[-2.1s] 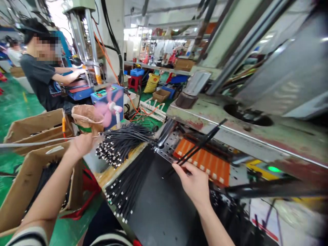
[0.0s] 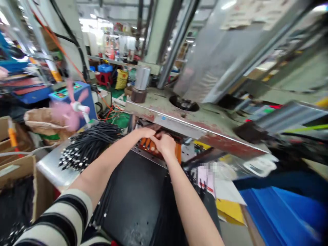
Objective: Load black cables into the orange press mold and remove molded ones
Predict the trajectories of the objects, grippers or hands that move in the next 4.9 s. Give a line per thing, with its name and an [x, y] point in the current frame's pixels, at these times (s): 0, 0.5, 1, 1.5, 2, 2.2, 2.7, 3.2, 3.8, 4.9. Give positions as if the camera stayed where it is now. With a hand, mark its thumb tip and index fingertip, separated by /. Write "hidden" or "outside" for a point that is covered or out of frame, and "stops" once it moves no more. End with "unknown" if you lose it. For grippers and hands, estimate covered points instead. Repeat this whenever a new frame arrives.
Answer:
pair of black cables: hidden hidden hidden hidden hidden hidden [230, 207] [181, 154] [165, 137] [157, 141]
left hand: [158, 131]/[161, 130] [90, 124]/[91, 121] unknown
right hand: [151, 137]/[155, 139] [155, 138]/[156, 141] [156, 139]/[157, 142] [164, 153]/[165, 158] [175, 184]/[178, 194] [182, 182]/[181, 188] [180, 171]/[178, 178] [149, 164]/[149, 169] [158, 135]/[156, 134] [152, 142]/[156, 142]

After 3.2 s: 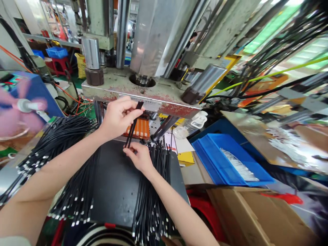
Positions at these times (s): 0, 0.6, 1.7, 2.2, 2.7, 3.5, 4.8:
pair of black cables: [133, 126] [133, 117] [126, 124] [135, 121] stops
pair of black cables: hidden hidden hidden hidden hidden [177, 150] [142, 124]
left hand: [144, 112]/[143, 113] [123, 140]/[130, 133] [133, 114]/[131, 110] [120, 115]/[119, 112] [104, 135]/[102, 137] [149, 127]/[147, 130] [142, 113]/[140, 110]
right hand: [124, 147]/[125, 151] [128, 119]/[126, 119] [124, 126]/[128, 125] [141, 122]/[141, 126] [155, 156]/[155, 160] [132, 152]/[131, 153] [136, 122]/[138, 124]

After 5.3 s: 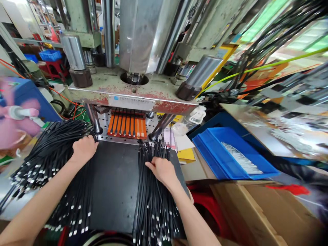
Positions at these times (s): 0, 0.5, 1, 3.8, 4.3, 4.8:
pair of black cables: hidden hidden [136, 163] [142, 124] stops
left hand: [97, 139]/[92, 139] [112, 144]/[113, 140] [148, 145]/[142, 144] [66, 222]/[57, 230] [56, 226]/[46, 232] [46, 233]/[47, 227]
right hand: [149, 160]/[154, 166] [141, 160]/[138, 159] [135, 155]/[133, 159] [152, 232]/[159, 209] unknown

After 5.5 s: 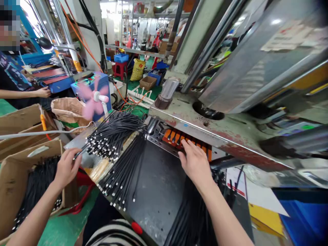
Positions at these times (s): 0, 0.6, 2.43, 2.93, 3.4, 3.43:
left hand: [80, 156]/[81, 152] [119, 132]/[110, 122] unknown
right hand: [181, 151]/[181, 141] [174, 150]/[175, 141] [163, 162]/[159, 156] [175, 153]/[173, 152] [189, 145]/[187, 143] [192, 147]/[189, 145]

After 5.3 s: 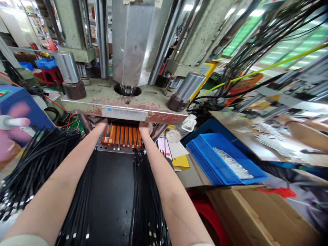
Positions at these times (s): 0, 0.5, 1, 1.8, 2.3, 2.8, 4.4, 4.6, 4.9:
bunch of molded black cables: hidden [122, 131] [122, 136] outside [36, 166] hidden hidden hidden hidden
pair of black cables: hidden hidden hidden hidden hidden hidden [105, 136] [111, 132] [112, 133]
right hand: [136, 118]/[136, 117] [132, 121]/[134, 123] [133, 127]/[129, 125] [198, 192]/[199, 190] [140, 174]/[145, 176] [145, 171]/[147, 168] [111, 123]/[111, 126] [110, 123]/[111, 125] [112, 126]/[110, 125]

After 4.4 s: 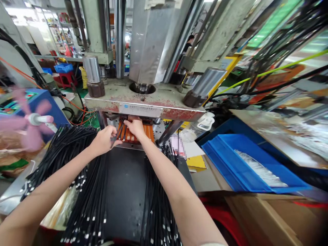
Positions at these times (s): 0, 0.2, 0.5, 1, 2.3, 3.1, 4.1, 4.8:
pair of black cables: hidden hidden hidden hidden [136, 159] [137, 130] [130, 132] [132, 130]
left hand: [121, 139]/[115, 134] [118, 142]/[122, 137] [121, 145]/[127, 136] [129, 118]/[131, 117] [143, 139]/[144, 143] [151, 116]/[140, 116] [136, 119]/[137, 116] [117, 151]/[116, 153]
right hand: [124, 120]/[124, 123] [123, 120]/[124, 122] [124, 123]/[123, 122] [124, 128]/[127, 129] [139, 149]/[140, 154] [128, 141]/[128, 142] [132, 129]/[135, 130] [157, 160]/[158, 164]

